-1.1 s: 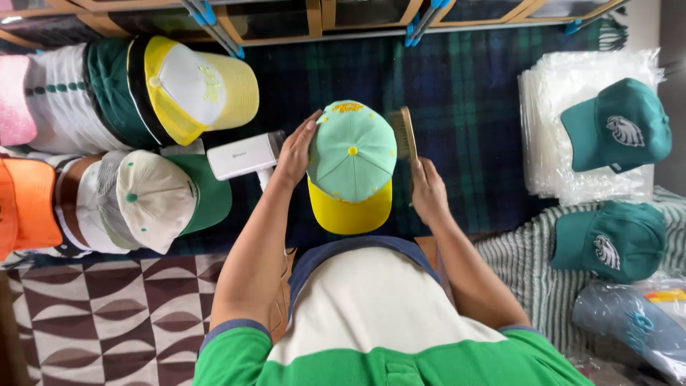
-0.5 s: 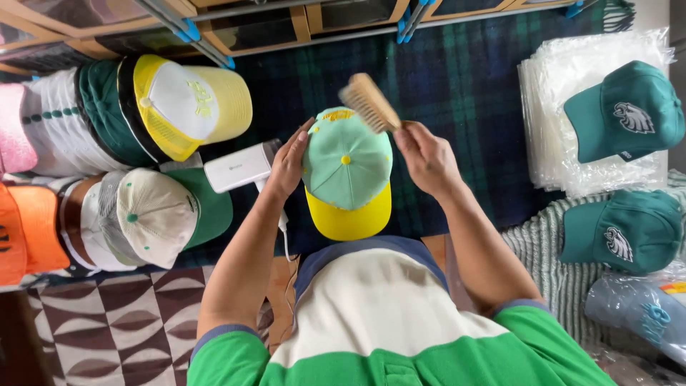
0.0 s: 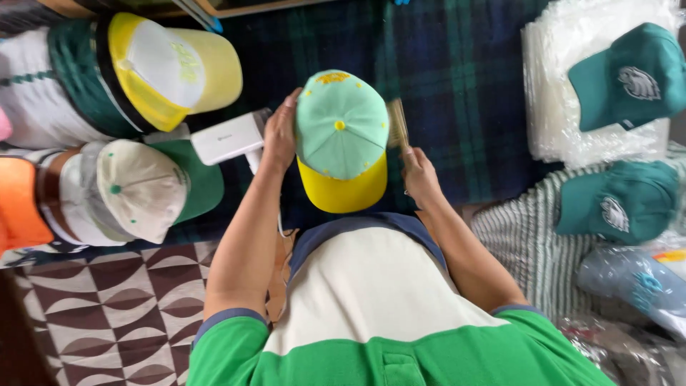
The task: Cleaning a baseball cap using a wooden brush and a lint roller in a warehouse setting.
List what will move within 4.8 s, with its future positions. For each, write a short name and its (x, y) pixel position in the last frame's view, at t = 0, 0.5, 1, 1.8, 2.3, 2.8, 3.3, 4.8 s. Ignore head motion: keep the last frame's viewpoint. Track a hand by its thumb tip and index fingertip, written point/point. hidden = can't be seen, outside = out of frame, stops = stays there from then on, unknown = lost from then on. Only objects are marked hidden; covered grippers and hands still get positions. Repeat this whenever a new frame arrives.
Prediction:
wooden brush: (400, 129) (361, 216) (375, 192) (363, 188) (378, 116) (338, 176) (283, 139) (306, 70)
left hand: (287, 98)/(301, 89) (286, 185)/(313, 178) (275, 188)/(315, 185) (310, 186)/(317, 183) (310, 187)/(318, 184) (360, 192)/(366, 187) (275, 163)/(297, 167) (286, 83)/(273, 101)
right hand: (409, 149)/(400, 158) (385, 226)/(386, 216) (398, 203)/(401, 194) (385, 179)/(389, 180) (391, 146)/(397, 143) (354, 202)/(362, 195) (359, 115)/(360, 95) (378, 103)/(376, 86)

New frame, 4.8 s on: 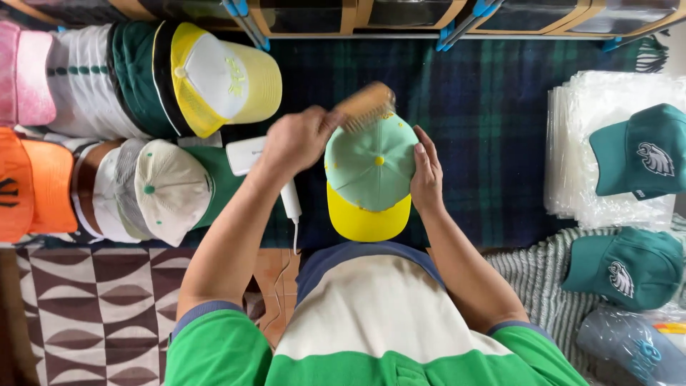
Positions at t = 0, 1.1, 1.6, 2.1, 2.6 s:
wooden brush: (359, 106) (321, 173) (310, 187) (301, 201) (335, 214)
left hand: (339, 116)/(321, 129) (312, 199)/(327, 206) (305, 207)/(309, 221) (307, 219)/(319, 230) (296, 228)/(298, 222)
right hand: (419, 145)/(418, 128) (407, 128)/(400, 118) (406, 129)/(399, 122) (356, 227)/(358, 216) (355, 233)/(357, 223)

